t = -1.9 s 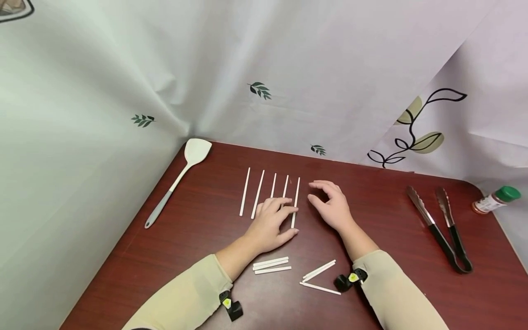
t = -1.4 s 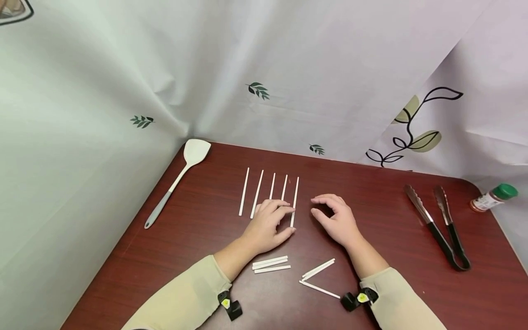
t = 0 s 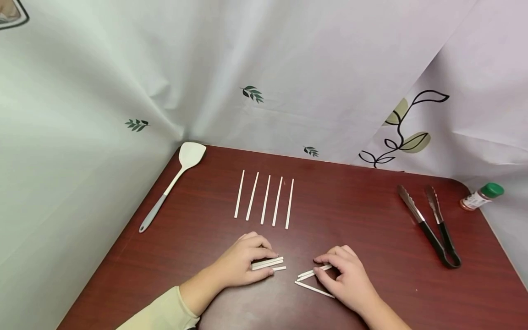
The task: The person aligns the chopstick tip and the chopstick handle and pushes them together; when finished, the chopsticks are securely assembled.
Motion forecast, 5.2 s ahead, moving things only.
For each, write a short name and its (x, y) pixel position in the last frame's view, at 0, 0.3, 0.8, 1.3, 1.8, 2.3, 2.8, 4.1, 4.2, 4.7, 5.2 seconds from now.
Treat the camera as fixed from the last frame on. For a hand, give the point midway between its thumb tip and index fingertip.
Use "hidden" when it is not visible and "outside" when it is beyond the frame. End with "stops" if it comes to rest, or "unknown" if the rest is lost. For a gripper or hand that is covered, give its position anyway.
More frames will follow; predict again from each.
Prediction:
white chopstick handle: (267, 261) (267, 262) (268, 262) (268, 262) (268, 256) (270, 249) (273, 244) (282, 244) stops
white chopstick tip: (314, 270) (315, 275) (314, 282) (315, 284) (320, 272) (329, 246) (326, 244) (314, 247) stops
white chopstick tip: (314, 273) (315, 277) (313, 285) stops
left hand: (272, 268) (272, 270) (272, 268) (271, 267) (270, 260) (273, 253) (279, 247) (289, 248) (289, 248) stops
right hand: (312, 270) (311, 281) (307, 289) (308, 292) (315, 277) (321, 247) (312, 247) (300, 251) stops

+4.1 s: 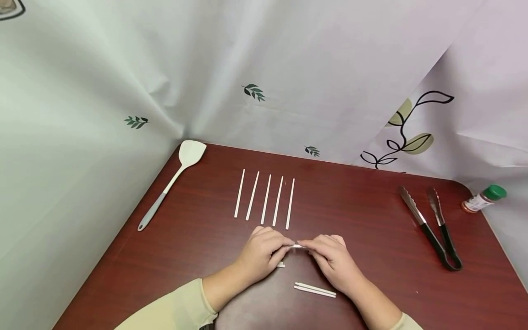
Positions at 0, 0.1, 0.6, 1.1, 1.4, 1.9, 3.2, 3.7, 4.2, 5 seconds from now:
white chopstick handle: (283, 245) (283, 244) (283, 246) (284, 248) (283, 248) (286, 251) (305, 233) (303, 227) (301, 221) (301, 218)
white chopstick tip: (315, 248) (315, 248) (316, 250) (314, 251) (313, 251) (316, 244) (309, 203) (305, 200) (302, 194) (302, 192)
left hand: (290, 249) (290, 249) (290, 252) (291, 254) (291, 254) (291, 253) (306, 242) (303, 236) (301, 228) (301, 225)
right hand: (301, 252) (301, 251) (302, 251) (301, 252) (300, 253) (312, 247) (308, 197) (302, 194) (301, 189) (302, 188)

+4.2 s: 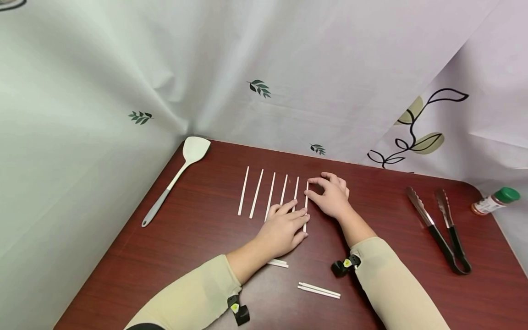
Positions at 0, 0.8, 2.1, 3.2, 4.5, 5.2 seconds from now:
white chopstick tip: (319, 289) (319, 289) (319, 289) (319, 289) (320, 285) (324, 273)
white chopstick tip: (318, 292) (318, 292) (318, 292) (318, 292) (323, 293) (325, 304)
left hand: (306, 228) (305, 224) (289, 223) (267, 262) (264, 265) (264, 259)
right hand: (306, 187) (307, 187) (329, 208) (319, 259) (310, 294) (313, 281)

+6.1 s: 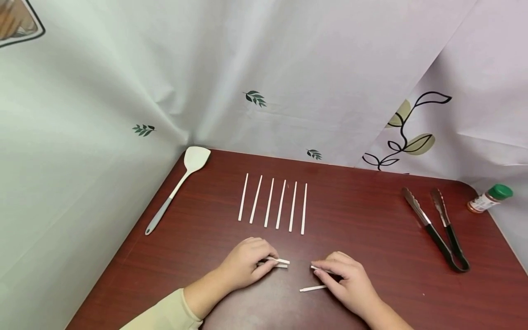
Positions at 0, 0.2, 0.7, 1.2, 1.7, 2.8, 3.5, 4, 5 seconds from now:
white chopstick handle: (273, 259) (277, 264) (286, 277) (287, 278) (289, 279) (287, 281) (289, 271) (301, 276) (315, 256)
white chopstick tip: (328, 271) (329, 273) (322, 283) (323, 284) (322, 284) (319, 286) (325, 269) (331, 253) (323, 222)
left hand: (275, 264) (280, 270) (288, 283) (289, 284) (289, 285) (292, 291) (291, 275) (297, 291) (313, 267)
right hand: (312, 273) (312, 274) (304, 284) (304, 289) (303, 288) (303, 290) (318, 270) (334, 250) (321, 216)

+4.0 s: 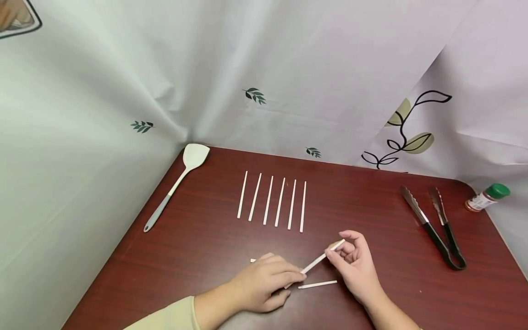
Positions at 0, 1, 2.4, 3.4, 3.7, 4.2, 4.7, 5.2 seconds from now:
white chopstick handle: (299, 274) (313, 254) (318, 230) (315, 219) stops
white chopstick tip: (330, 251) (322, 220) (317, 205) (316, 195) stops
left hand: (295, 289) (312, 265) (319, 239) (317, 230) (317, 230) (319, 234) (304, 237) (268, 242)
right hand: (332, 248) (320, 214) (314, 196) (314, 195) (315, 193) (326, 189) (334, 200) (338, 226)

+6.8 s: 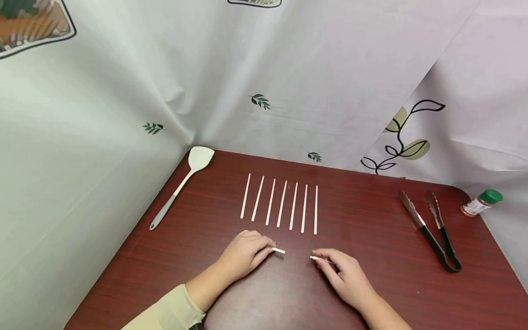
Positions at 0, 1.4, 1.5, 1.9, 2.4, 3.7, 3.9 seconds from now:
white chopstick handle: (271, 248) (284, 267) (284, 267) (285, 268) (286, 268) (289, 270) (296, 273)
white chopstick tip: (327, 262) (318, 273) (317, 274) (318, 274) (318, 274) (323, 271) (331, 267)
left hand: (271, 253) (286, 272) (286, 273) (287, 274) (287, 274) (291, 276) (294, 277)
right hand: (312, 263) (305, 276) (304, 277) (303, 276) (303, 276) (306, 274) (316, 264)

